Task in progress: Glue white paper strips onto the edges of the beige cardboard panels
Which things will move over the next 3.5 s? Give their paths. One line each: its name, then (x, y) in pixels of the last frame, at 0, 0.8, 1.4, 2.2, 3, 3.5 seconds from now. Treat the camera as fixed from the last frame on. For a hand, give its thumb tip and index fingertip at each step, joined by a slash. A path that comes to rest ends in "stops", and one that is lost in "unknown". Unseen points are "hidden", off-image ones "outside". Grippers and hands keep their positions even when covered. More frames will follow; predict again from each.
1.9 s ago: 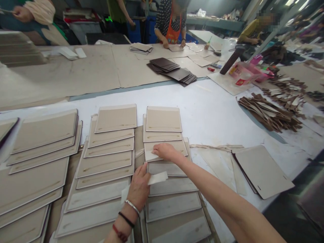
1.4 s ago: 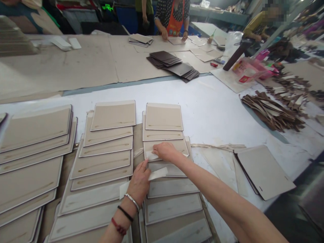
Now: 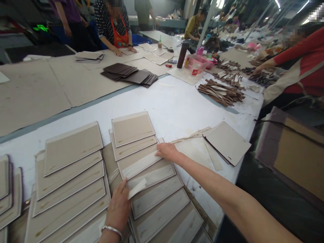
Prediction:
bunch of white paper strips: (133, 190) (134, 191) (137, 216) (139, 186) (118, 179) (125, 170)
left hand: (123, 196)/(130, 194) (124, 195)/(131, 192) (139, 196)/(149, 200) (136, 192)/(141, 191) (120, 171)/(126, 167) (119, 170)/(125, 167)
right hand: (156, 154)/(159, 151) (160, 166)/(162, 155) (138, 186)/(143, 190) unknown

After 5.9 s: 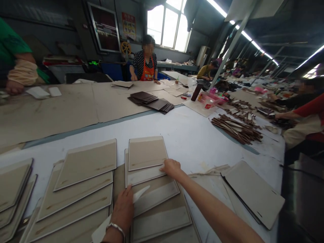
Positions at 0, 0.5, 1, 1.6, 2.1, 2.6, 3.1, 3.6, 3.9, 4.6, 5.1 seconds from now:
bunch of white paper strips: (135, 197) (134, 199) (134, 200) (141, 195) (143, 209) (151, 207) (141, 185) (140, 182) stops
white paper strip: hidden hidden hidden hidden hidden (157, 181) (145, 163) (146, 164) stops
left hand: (124, 203)/(133, 194) (125, 203)/(133, 196) (126, 203)/(133, 196) (145, 198)/(147, 203) (155, 205)/(155, 210) (155, 202)/(155, 196) (131, 185)/(138, 182) (130, 182)/(137, 179) (130, 181)/(137, 178) (130, 179)/(135, 175) (128, 181)/(133, 170)
right hand: (161, 170)/(165, 167) (164, 168)/(166, 168) (146, 189)/(145, 175) (157, 194)/(154, 191) (154, 198)/(158, 207) (156, 178)/(156, 181) (138, 161)/(144, 161) (138, 162)/(143, 163) (138, 163)/(142, 164) (157, 160)/(161, 160) (162, 159)/(164, 160)

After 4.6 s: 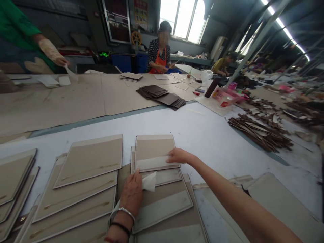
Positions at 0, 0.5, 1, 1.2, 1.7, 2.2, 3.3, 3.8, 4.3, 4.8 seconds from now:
bunch of white paper strips: (146, 184) (146, 183) (145, 184) (145, 184) (145, 185) (146, 185) (128, 165) (127, 182) (126, 206) (124, 240)
white paper strip: (157, 163) (156, 164) (156, 164) (156, 164) (156, 164) (156, 164) (156, 165) (153, 164) (154, 167) (164, 221)
beige cardboard panel: (156, 152) (156, 152) (156, 152) (156, 152) (156, 152) (156, 152) (156, 153) (154, 152) (154, 155) (164, 199)
beige cardboard panel: (161, 175) (161, 175) (161, 175) (161, 175) (161, 175) (161, 175) (161, 175) (161, 175) (161, 175) (166, 242)
left hand: (136, 182)/(141, 177) (134, 183)/(140, 171) (135, 183)/(142, 176) (135, 183)/(142, 175) (135, 183)/(142, 174) (134, 183)/(141, 175) (130, 168)/(131, 166) unknown
right hand: (168, 163)/(171, 163) (172, 162)/(174, 162) (172, 162)/(174, 162) (173, 162)/(175, 162) (173, 163)/(175, 162) (172, 163)/(175, 161) (177, 159)/(177, 160) (172, 159)/(176, 157) (173, 160)/(178, 157) (193, 205)/(197, 198)

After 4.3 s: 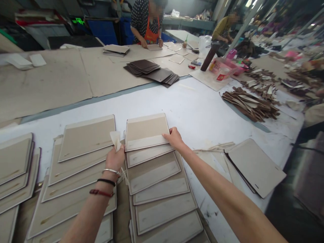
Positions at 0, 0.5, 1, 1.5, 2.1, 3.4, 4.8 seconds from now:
bunch of white paper strips: (123, 170) (123, 191) outside outside outside outside (35, 218)
white paper strip: (147, 142) (156, 178) (164, 190) stops
beige cardboard panel: (147, 132) (155, 163) (161, 172) stops
beige cardboard panel: (150, 153) (157, 191) hidden hidden hidden hidden hidden
beige cardboard panel: (68, 211) (68, 211) (68, 211) (68, 211) (68, 211) (68, 211) (84, 215)
beige cardboard panel: (76, 182) (76, 182) (76, 182) (76, 182) (76, 182) (76, 182) (80, 201)
right hand: (164, 134)/(169, 131) (179, 166)/(183, 161) outside outside (101, 240)/(109, 237) outside (112, 187)/(115, 193)

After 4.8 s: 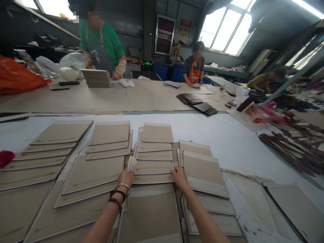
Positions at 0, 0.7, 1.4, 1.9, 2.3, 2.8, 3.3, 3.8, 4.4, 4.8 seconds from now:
bunch of white paper strips: (131, 166) outside outside outside outside outside outside outside outside outside
beige cardboard panel: (153, 178) outside stops
beige cardboard panel: (153, 167) (150, 221) (149, 218) stops
left hand: (134, 168)/(132, 170) outside outside unknown
right hand: (172, 168)/(172, 174) outside outside outside outside outside outside outside outside outside

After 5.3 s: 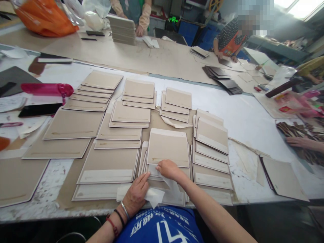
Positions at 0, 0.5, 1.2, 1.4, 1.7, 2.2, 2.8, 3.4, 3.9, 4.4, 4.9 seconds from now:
bunch of white paper strips: (149, 196) (150, 195) (150, 195) (150, 194) (151, 194) (155, 187) (151, 183) (149, 186) stops
white paper strip: (166, 178) (167, 172) (167, 172) (167, 172) (170, 173) (170, 173) (169, 172) (171, 172) stops
left hand: (141, 191)/(149, 186) (141, 191)/(150, 188) (145, 190)/(150, 189) (145, 190)/(150, 189) (145, 190)/(150, 189) (163, 193)/(162, 188) (147, 184)/(152, 178) (142, 186)/(150, 180) (142, 186)/(150, 180) (143, 186)/(150, 180) (143, 185)/(151, 177)
right hand: (157, 168)/(158, 170) (180, 172)/(181, 172) (181, 173)/(183, 172) (181, 173)/(184, 172) (197, 173)/(198, 175) (163, 195)/(163, 190) (176, 181)/(176, 171) (158, 184)/(156, 172) (157, 185)/(153, 172) (153, 184)/(150, 171) (148, 186)/(147, 172)

